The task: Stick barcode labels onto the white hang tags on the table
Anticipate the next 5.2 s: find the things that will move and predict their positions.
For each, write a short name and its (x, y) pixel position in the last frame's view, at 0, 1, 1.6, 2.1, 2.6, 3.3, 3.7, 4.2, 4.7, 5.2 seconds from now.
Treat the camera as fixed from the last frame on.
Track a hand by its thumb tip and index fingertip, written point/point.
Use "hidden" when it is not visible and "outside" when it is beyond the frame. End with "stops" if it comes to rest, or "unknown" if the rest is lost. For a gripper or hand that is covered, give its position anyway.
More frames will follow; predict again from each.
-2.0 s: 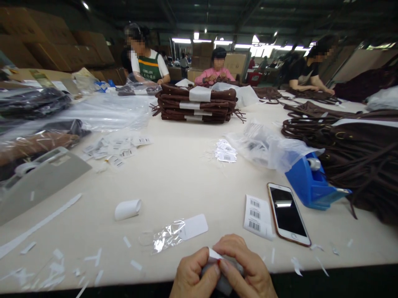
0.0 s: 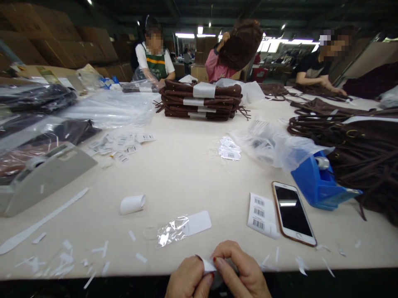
single barcode label: (208, 265) (255, 286) (229, 292) (208, 255) (211, 236) (196, 223) stops
right hand: (221, 261)/(216, 268) (264, 269)/(228, 255) outside/(225, 255) (230, 239)/(222, 239) (217, 231)/(217, 236) (202, 217)/(203, 223) (202, 217)/(202, 224) (202, 218)/(203, 223) (198, 239)/(192, 224) (202, 240)/(197, 223)

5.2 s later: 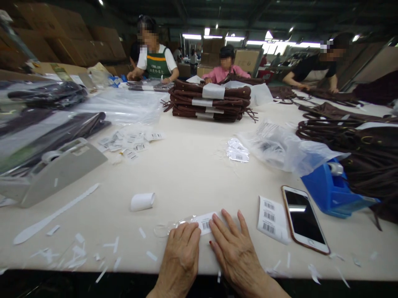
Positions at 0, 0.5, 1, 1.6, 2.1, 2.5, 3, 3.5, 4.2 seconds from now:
single barcode label: (206, 223) (207, 225) (207, 226) (205, 232) (206, 232) (203, 232) (204, 233) (206, 234) (217, 233)
white hang tag with clear plastic packet: (204, 223) (203, 224) (201, 226) (197, 231) (198, 231) (195, 233) (194, 232) (195, 234) (205, 233)
left hand: (193, 241)/(202, 231) (191, 239)/(199, 229) (188, 220)/(186, 221) (189, 222)/(189, 224) (186, 245)/(182, 234) (183, 244)/(183, 233) (185, 243)/(185, 233) (191, 236)/(193, 231) (216, 232)/(206, 231)
right hand: (213, 241)/(208, 223) (217, 241)/(211, 223) (217, 241)/(211, 224) (218, 248)/(209, 229) (220, 236)/(217, 218) (217, 240)/(212, 222) (219, 242)/(212, 222) (220, 241)/(214, 223) (234, 230)/(226, 224)

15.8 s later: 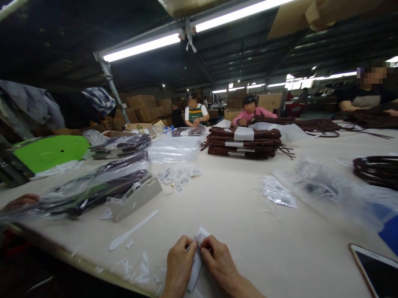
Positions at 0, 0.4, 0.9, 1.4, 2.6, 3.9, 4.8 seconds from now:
white hang tag with clear plastic packet: (200, 238) (200, 239) hidden hidden hidden (242, 276) hidden
sheet of three barcode labels: (196, 263) (194, 265) (215, 242) (222, 247) (227, 247) (243, 273) (243, 278)
left hand: (194, 240)/(195, 249) (197, 243)/(194, 253) (208, 240)/(207, 250) (216, 248)/(213, 257) (220, 258)/(226, 249) (229, 292)/(228, 291) (231, 281)/(229, 285)
right hand: (204, 249)/(202, 252) (210, 255)/(202, 252) (229, 259)/(220, 243) (230, 250)/(227, 245) (230, 257)/(231, 257) (272, 278)/(275, 285) (276, 286)/(284, 296)

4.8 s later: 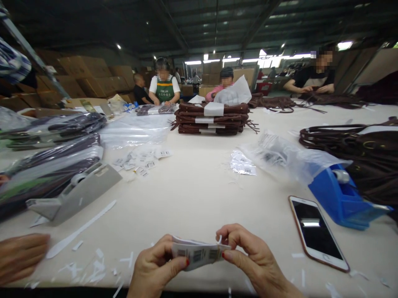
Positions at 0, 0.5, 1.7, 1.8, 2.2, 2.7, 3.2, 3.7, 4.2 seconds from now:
white hang tag with clear plastic packet: hidden hidden (205, 234) (207, 233) (204, 258) hidden hidden hidden hidden
sheet of three barcode labels: (199, 253) (202, 249) (207, 239) (210, 239) (207, 261) (213, 248) (218, 244) (215, 243) (212, 239)
left hand: (187, 259)/(185, 263) (194, 249)/(188, 252) (204, 253)/(206, 258) (204, 257)/(206, 261) (195, 252)/(194, 260) (209, 266)/(209, 258) (210, 262)/(209, 246) (220, 257)/(221, 259) (214, 257)/(216, 257)
right hand: (228, 253)/(234, 260) (222, 246)/(218, 228) (223, 262)/(216, 266) (225, 260)/(218, 265) (223, 287)/(214, 285) (226, 253)/(222, 257) (231, 246)/(228, 248) (231, 262)/(226, 264) (234, 266)/(223, 266)

